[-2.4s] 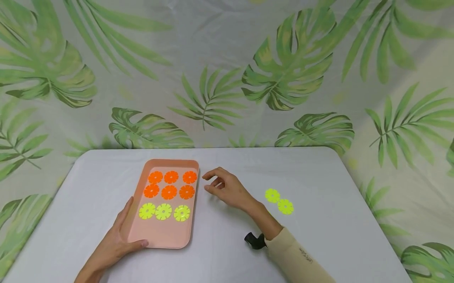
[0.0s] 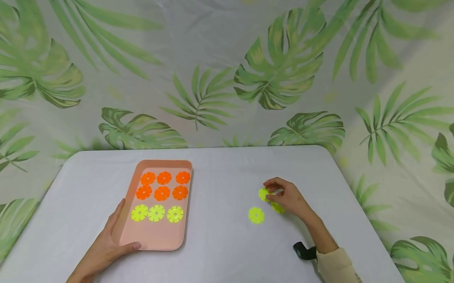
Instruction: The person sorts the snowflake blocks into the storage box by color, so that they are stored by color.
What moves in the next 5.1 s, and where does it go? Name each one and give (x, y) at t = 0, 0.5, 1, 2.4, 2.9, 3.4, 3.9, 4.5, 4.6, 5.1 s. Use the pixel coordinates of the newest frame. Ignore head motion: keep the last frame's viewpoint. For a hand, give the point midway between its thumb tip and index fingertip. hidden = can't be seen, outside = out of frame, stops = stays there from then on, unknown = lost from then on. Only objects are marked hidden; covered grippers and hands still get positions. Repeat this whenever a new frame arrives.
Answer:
neon yellow snowflake block: (265, 194) (265, 194) (265, 194) (248, 191) (235, 188) (225, 190) (216, 191) (205, 193) (203, 194) (195, 199)
right hand: (267, 190) (268, 192) (268, 193) (250, 188) (238, 186) (227, 187) (219, 188) (209, 191) (207, 192) (198, 196)

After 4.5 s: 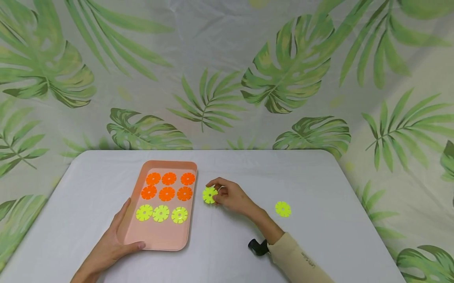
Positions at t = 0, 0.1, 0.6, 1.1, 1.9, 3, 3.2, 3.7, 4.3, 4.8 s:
neon yellow snowflake block: (210, 195) (208, 196) (199, 201) (191, 203) (175, 222) (174, 237) stops
right hand: (213, 192) (211, 193) (203, 198) (195, 201) (179, 218) (179, 226) (180, 221) (194, 204) (220, 193) (237, 188)

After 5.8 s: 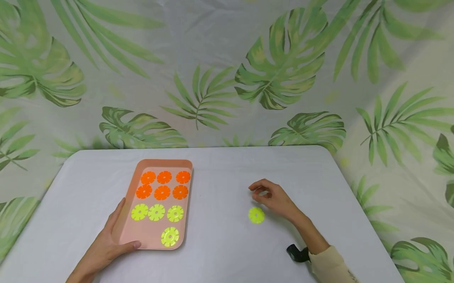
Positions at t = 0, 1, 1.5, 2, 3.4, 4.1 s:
neon yellow snowflake block: (279, 205) (279, 205) (279, 205) (278, 207) (268, 198) (254, 193)
right hand: (254, 192) (271, 199) (280, 201) (282, 207) (271, 197) (258, 191)

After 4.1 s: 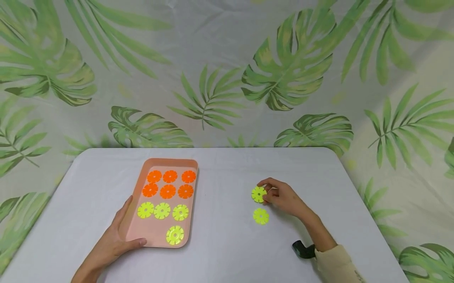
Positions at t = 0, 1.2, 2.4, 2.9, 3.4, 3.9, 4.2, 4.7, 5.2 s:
neon yellow snowflake block: (259, 194) (228, 194) (197, 200) (182, 204) (173, 207) (163, 213) (157, 219) (156, 225) (157, 228)
right hand: (263, 192) (235, 191) (203, 197) (189, 201) (180, 204) (170, 209) (164, 216) (163, 222) (164, 223)

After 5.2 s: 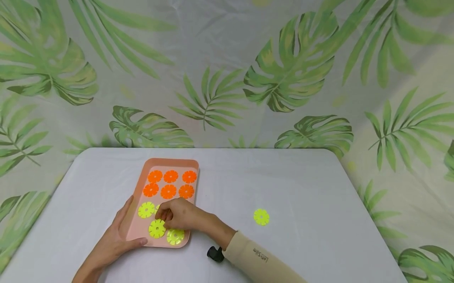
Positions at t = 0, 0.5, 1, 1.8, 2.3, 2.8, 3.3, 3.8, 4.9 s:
right hand: (165, 223) (167, 217) (178, 209) (206, 200) (223, 198) (232, 199) (244, 201) (255, 204) (264, 214)

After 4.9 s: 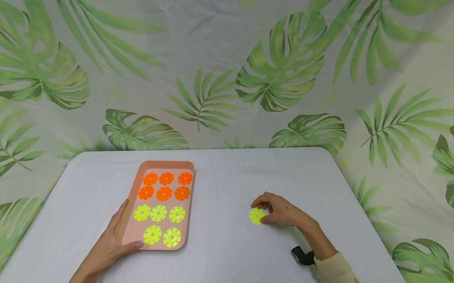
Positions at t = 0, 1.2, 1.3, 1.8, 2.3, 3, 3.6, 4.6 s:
neon yellow snowflake block: (258, 216) (249, 205) (246, 204) (234, 197) (221, 199) (202, 197) (186, 200) (157, 208)
right hand: (259, 213) (252, 202) (250, 201) (237, 193) (225, 195) (207, 194) (192, 197) (163, 205)

